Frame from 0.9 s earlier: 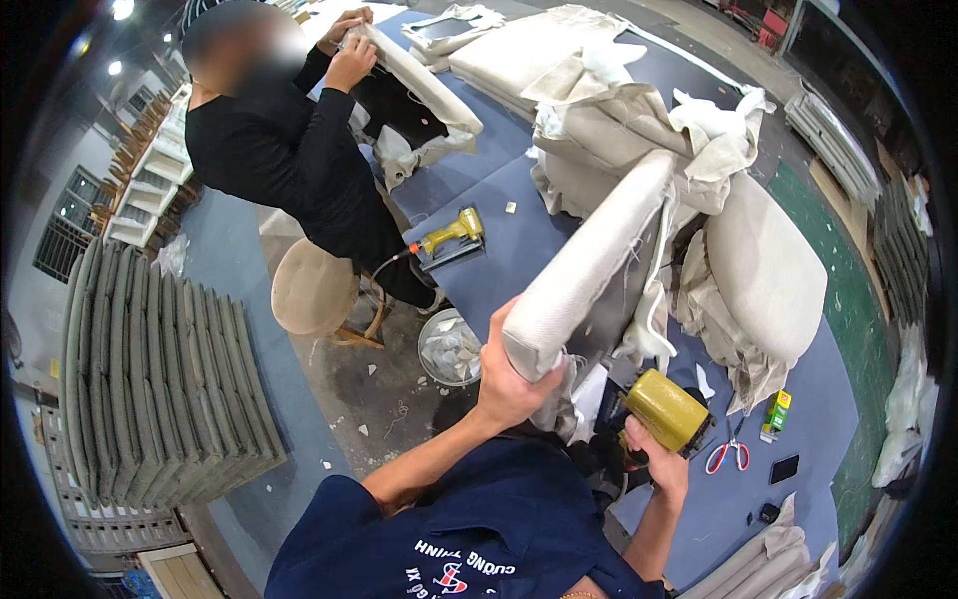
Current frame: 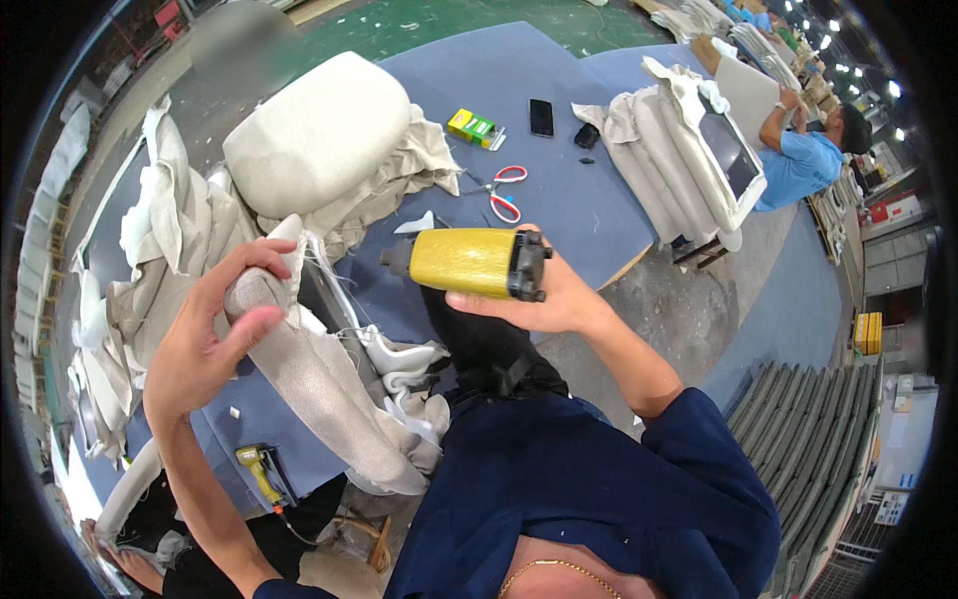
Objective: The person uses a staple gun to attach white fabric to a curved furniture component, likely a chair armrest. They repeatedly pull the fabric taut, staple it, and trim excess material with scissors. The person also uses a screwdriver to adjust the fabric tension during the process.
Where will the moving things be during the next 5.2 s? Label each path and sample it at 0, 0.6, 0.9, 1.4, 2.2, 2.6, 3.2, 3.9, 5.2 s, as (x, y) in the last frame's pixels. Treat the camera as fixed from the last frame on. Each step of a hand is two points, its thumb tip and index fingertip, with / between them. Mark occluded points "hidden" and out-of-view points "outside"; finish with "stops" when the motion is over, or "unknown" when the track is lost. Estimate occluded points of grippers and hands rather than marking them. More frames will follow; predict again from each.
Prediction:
yellow pneumatic staple gun: (467, 262) (463, 289) (475, 313) (503, 229) (551, 221) (531, 224) (495, 197) (357, 216) (406, 214)
beige upholstered seat cushion: (322, 374) (309, 395) (320, 396) (278, 437) (273, 359) (267, 441) (280, 464) (273, 500) (294, 379)
left hand: (282, 304)/(288, 268) (316, 338)/(275, 246) (329, 332)/(287, 237) (251, 382)/(225, 371) (247, 413)/(224, 344) (311, 477)/(250, 440) (251, 476)/(202, 426) (210, 484)/(175, 446) (287, 320)/(238, 238)
right hand: (459, 308)/(475, 263) (437, 353)/(384, 294) (443, 358)/(398, 303) (482, 289)/(478, 245) (532, 251)/(532, 241) (508, 262)/(506, 246) (468, 251)/(464, 232) (350, 304)/(349, 282) (356, 294)/(321, 267)

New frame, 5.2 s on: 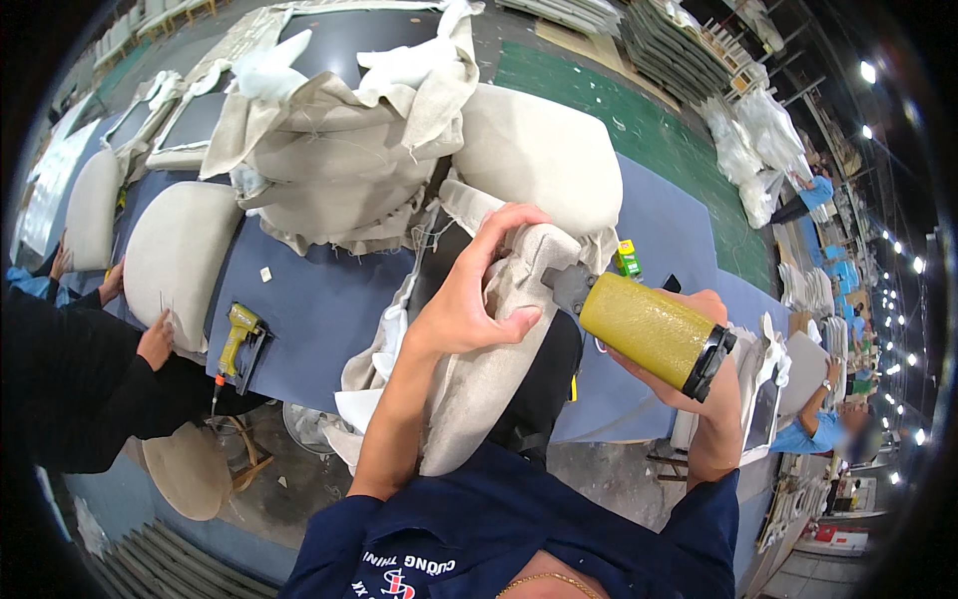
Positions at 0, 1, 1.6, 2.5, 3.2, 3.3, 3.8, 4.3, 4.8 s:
yellow pneumatic staple gun: (644, 326) (606, 349) (629, 381) (624, 387) stops
beige upholstered seat cushion: (486, 359) (502, 337) (376, 291) (348, 301) (365, 297) (362, 301) (385, 299) (345, 361) (322, 333)
stack of beige seat cushions: (539, 165) (539, 165) (539, 165) (529, 177) (522, 173) (518, 174) (519, 194) (508, 290) (524, 317)
left hand: (531, 318)/(543, 221) (528, 322)/(553, 223) (342, 366)/(265, 304) (381, 444)/(316, 435) (395, 435)/(327, 419) (395, 438)/(334, 422) (371, 449)/(319, 423) (261, 461)/(224, 394) (199, 357)/(105, 155)
right hand: (617, 358)/(616, 324) (610, 384)/(602, 332) (615, 395)/(631, 384) (547, 248)/(545, 249) (560, 251)/(556, 253) (560, 253)/(554, 254) (524, 279)/(515, 280) (516, 383)/(522, 378) (542, 420)/(562, 413)

